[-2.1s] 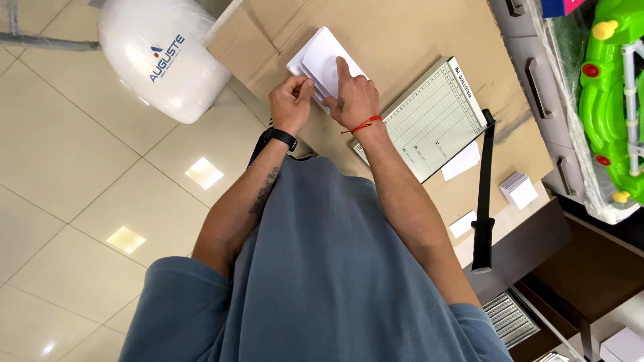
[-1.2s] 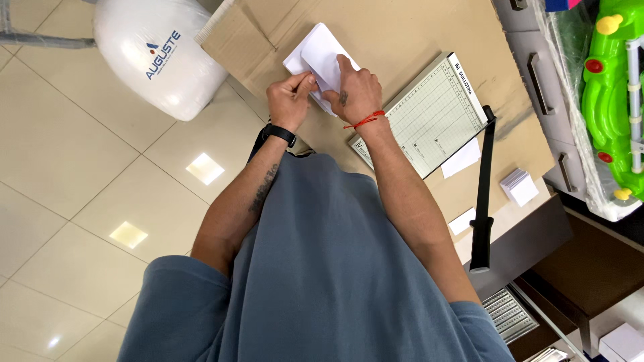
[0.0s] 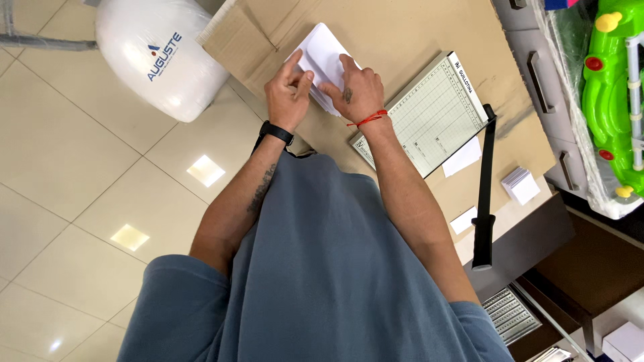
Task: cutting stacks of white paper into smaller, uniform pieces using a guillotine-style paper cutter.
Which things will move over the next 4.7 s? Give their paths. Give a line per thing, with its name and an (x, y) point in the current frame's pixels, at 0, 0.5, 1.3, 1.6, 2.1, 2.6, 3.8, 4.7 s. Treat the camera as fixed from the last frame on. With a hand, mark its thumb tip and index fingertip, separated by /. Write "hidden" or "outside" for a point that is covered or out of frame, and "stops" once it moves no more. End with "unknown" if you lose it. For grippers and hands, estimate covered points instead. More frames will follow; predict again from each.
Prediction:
white paper sheets: (330, 61) (333, 59) (334, 59) (333, 60) (332, 60) (328, 64) (407, 132) (453, 153)
left hand: (312, 70)/(301, 51) (307, 80)/(300, 59) (303, 80)/(295, 56) (300, 78)/(293, 60) (300, 79)/(298, 64) (304, 82)/(297, 54) (379, 116)/(379, 118) (426, 141)/(428, 140)
right hand: (318, 81)/(342, 64) (325, 74)/(343, 64) (327, 76)/(344, 63) (326, 75)/(343, 62) (325, 77)/(342, 62) (316, 98)/(339, 62) (404, 163)/(401, 162) (460, 177)/(457, 175)

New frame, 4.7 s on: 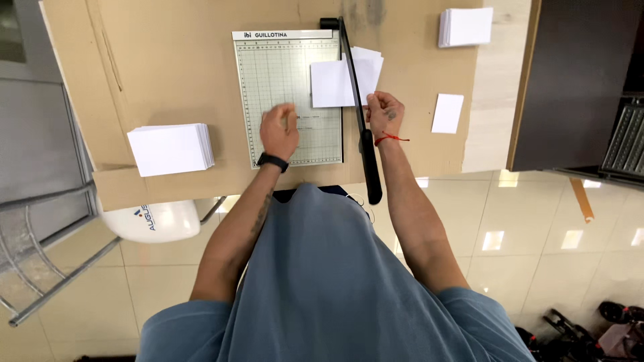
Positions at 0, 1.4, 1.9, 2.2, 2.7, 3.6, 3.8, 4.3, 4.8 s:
black guillotine blade arm: (360, 116) (360, 116) (360, 116) (356, 124) (349, 121) (361, 113) stops
white paper sheets: (342, 83) (342, 70) (338, 70) (340, 68) (343, 68) (333, 73) (327, 77) (346, 80) hidden
bunch of small cut paper pieces: (369, 66) (369, 66) (369, 66) (369, 66) (369, 66) (369, 66) (369, 66) (369, 66) (369, 85)
left hand: (289, 110)/(294, 106) (330, 87)/(337, 65) (331, 88)/(337, 66) (332, 86)/(337, 66) (337, 87)/(338, 65) (337, 89)/(339, 66) (338, 97)/(338, 76) (353, 117)/(359, 92) (372, 93)/(354, 67)
right hand: (370, 94)/(368, 94) (370, 79)/(368, 84) (403, 123)/(365, 157) (351, 174)/(343, 185) (333, 188)/(348, 195) (369, 177)/(362, 177) (347, 117)/(351, 111) (365, 102)/(364, 102) (400, 152)/(396, 165)

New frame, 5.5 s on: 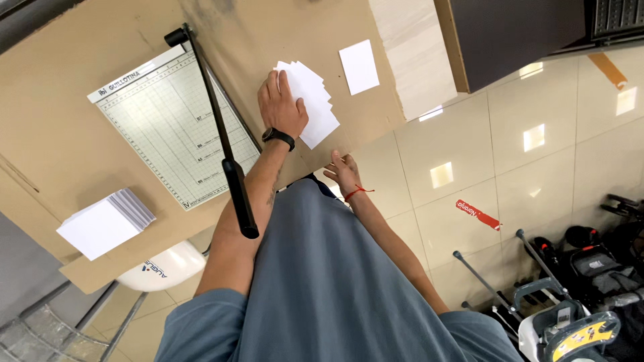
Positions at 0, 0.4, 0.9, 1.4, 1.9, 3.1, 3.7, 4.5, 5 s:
bunch of small cut paper pieces: (307, 104) (339, 133) (349, 152) (327, 167) (216, 209) (173, 216) (169, 214) (158, 224) (161, 221)
left hand: (300, 99)/(285, 71) (329, 137)/(328, 110) (334, 154)/(343, 128) (320, 163)/(316, 146) (232, 171)/(249, 180) (214, 189)/(225, 168) (214, 189)/(219, 163) (205, 192)/(207, 171) (212, 196)/(216, 168)
right hand: (334, 148)/(334, 152) (345, 144)/(340, 146) (343, 148)/(346, 147) (330, 158)/(331, 154) (214, 197)/(222, 182) (197, 244)/(140, 191) (193, 230)/(134, 187) (181, 243)/(127, 196) (182, 246)/(132, 193)

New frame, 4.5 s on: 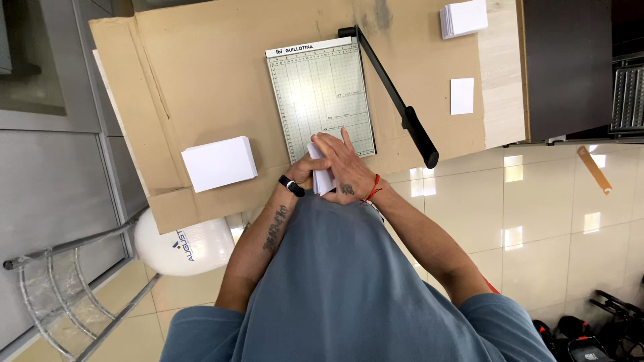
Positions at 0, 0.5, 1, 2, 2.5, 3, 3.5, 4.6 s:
bunch of small cut paper pieces: (321, 169) (322, 168) (324, 168) (327, 166) (324, 163) (326, 163) (327, 165) (380, 168)
left hand: (335, 165)/(338, 149) (336, 171)/(344, 149) (337, 166)/(341, 148) (346, 164)/(347, 143) (347, 156)/(347, 140) (348, 152)/(346, 140) (345, 148)/(342, 141) (390, 152)/(399, 148)
right hand: (317, 197)/(311, 137) (317, 200)/(312, 137) (318, 198)/(311, 135) (324, 199)/(318, 134) (323, 188)/(314, 133) (321, 192)/(315, 131) (324, 187)/(313, 132) (388, 169)/(393, 172)

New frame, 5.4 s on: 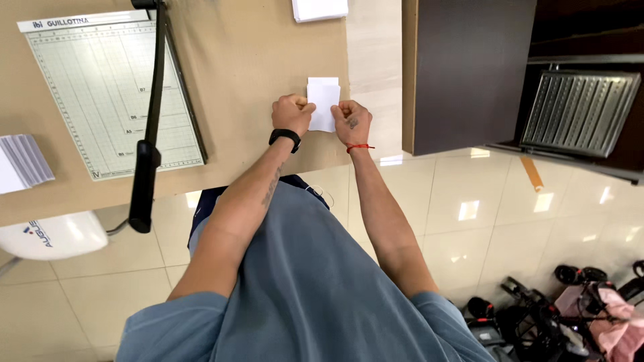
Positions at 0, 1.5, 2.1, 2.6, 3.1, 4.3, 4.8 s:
white paper sheets: hidden hidden (12, 148) (12, 148) (8, 143) outside outside
left hand: (317, 107)/(310, 103) (237, 162)/(232, 172) (78, 211)/(69, 215) outside outside outside outside
right hand: (332, 107)/(334, 108) (250, 163)/(264, 171) outside/(18, 199) outside outside outside outside

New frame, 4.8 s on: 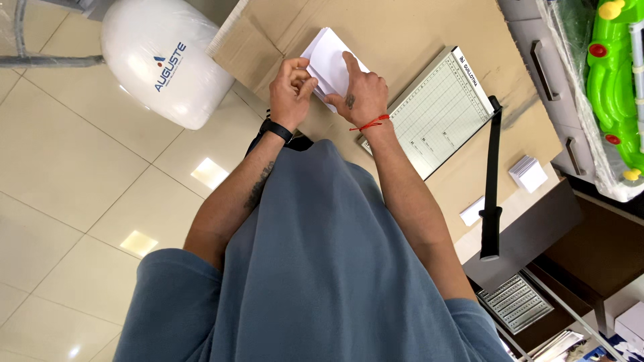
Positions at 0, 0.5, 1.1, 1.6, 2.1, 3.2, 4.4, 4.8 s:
white paper sheets: (335, 63) (334, 63) (334, 63) (335, 61) (336, 58) (327, 65) (379, 98) (387, 117)
left hand: (315, 79)/(308, 63) (318, 77)/(308, 61) (317, 78)/(308, 62) (307, 99)/(318, 79) (301, 92)/(298, 64) (292, 63)/(304, 64) (363, 88)/(365, 87) (372, 113)/(371, 115)
right hand: (322, 97)/(346, 56) (324, 97)/(344, 57) (324, 97)/(346, 57) (330, 94)/(341, 55) (323, 72)/(346, 55) (321, 104)/(342, 53) (395, 137)/(392, 137) (409, 153)/(406, 152)

